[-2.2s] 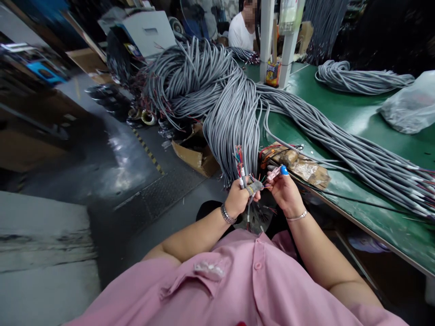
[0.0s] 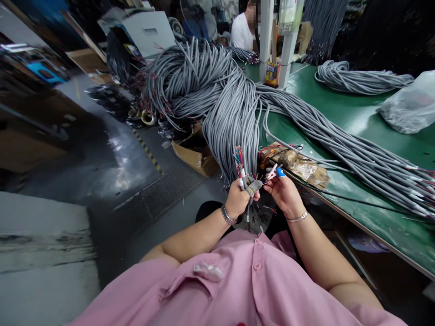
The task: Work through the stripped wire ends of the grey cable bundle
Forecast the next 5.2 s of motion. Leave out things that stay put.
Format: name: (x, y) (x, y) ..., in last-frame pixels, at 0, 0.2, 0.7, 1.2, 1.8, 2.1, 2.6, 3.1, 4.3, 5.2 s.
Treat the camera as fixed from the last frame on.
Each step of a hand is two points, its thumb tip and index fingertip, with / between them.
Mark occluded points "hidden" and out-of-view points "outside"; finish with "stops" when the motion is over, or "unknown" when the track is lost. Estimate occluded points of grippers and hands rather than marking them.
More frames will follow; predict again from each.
bunch of grey cables with stripped ends: (244, 180) (245, 179) (249, 178) (244, 180) (249, 178) (249, 180) (230, 185) (224, 186) (208, 182) (252, 191)
left hand: (260, 181)/(256, 190) (261, 179)/(258, 188) (265, 178)/(260, 185) (261, 182)/(256, 188) (266, 178)/(259, 182) (265, 179)/(260, 184) (247, 182)/(250, 185) (229, 176)/(243, 176) (222, 183)/(230, 174) (265, 196)/(260, 197)
right hand: (279, 170)/(272, 174) (282, 169)/(273, 173) (281, 167)/(275, 171) (284, 169)/(274, 173) (281, 166)/(275, 170) (286, 168)/(274, 173) (281, 180)/(275, 182) (245, 203)/(248, 191) (257, 194)/(253, 185) (249, 205)/(247, 203)

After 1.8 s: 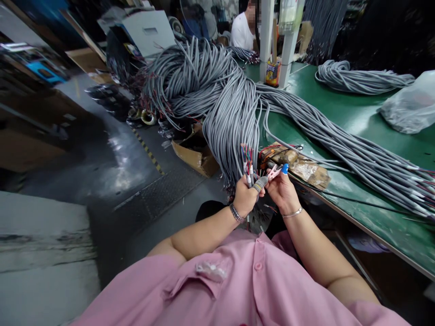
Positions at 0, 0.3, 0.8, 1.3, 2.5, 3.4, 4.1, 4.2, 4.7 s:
bunch of grey cables with stripped ends: (249, 178) (250, 180) (230, 185) (224, 186) (209, 182) (253, 191) (251, 195) (250, 197) (243, 188)
left hand: (266, 178)/(260, 182) (265, 179)/(260, 184) (247, 182)/(251, 185) (229, 177)/(244, 176) (222, 184)/(230, 174) (265, 197)/(261, 197) (256, 200)/(255, 202) (261, 205)/(258, 206) (260, 192)/(257, 196)
right hand: (282, 166)/(275, 170) (287, 168)/(274, 173) (282, 180)/(275, 182) (245, 204)/(248, 191) (257, 194)/(253, 185) (249, 205)/(247, 203) (268, 196)/(268, 196) (266, 195)/(267, 196) (264, 191)/(266, 195)

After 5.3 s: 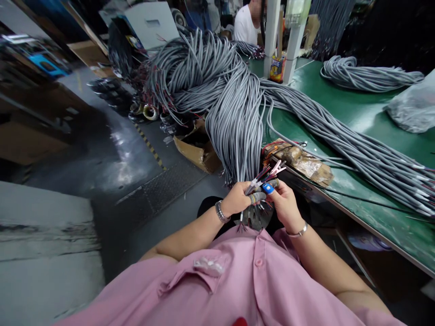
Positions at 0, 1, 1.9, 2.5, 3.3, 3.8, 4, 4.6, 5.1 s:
bunch of grey cables with stripped ends: (251, 187) (244, 181) (242, 181) (243, 182) (255, 175) (253, 178) (250, 178) (253, 174) (252, 174)
left hand: (267, 198)/(260, 199) (260, 184)/(257, 189) (259, 187)/(255, 193) (260, 190)/(254, 194) (274, 182)/(267, 189) (271, 185)/(264, 191) (269, 183)/(264, 189) stops
right hand: (266, 187)/(268, 188) (266, 183)/(265, 183) (265, 184)/(267, 188) (273, 180)/(268, 185) (289, 162)/(277, 168) (292, 164)/(276, 169) (287, 164)/(277, 168) stops

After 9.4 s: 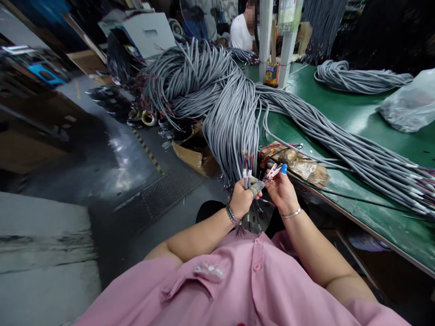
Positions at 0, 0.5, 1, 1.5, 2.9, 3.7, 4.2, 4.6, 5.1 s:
left hand: (263, 182)/(260, 188) (261, 183)/(258, 188) (262, 182)/(260, 186) (257, 186)/(255, 191) (268, 182)/(263, 189) (267, 196)/(260, 200) (265, 193)/(260, 199) stops
right hand: (281, 166)/(275, 170) (286, 167)/(275, 173) (282, 167)/(274, 171) (267, 183)/(263, 182) (281, 167)/(273, 171) (265, 190)/(264, 190) (266, 188)/(265, 189) (265, 185)/(263, 187) (267, 184)/(267, 189)

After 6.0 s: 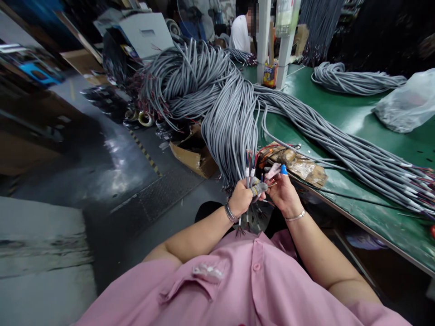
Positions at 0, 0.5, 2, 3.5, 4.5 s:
right hand: (283, 167)/(271, 175) (265, 189)/(265, 190) (286, 168)/(271, 174) (280, 166)/(272, 171) (280, 165)/(273, 170)

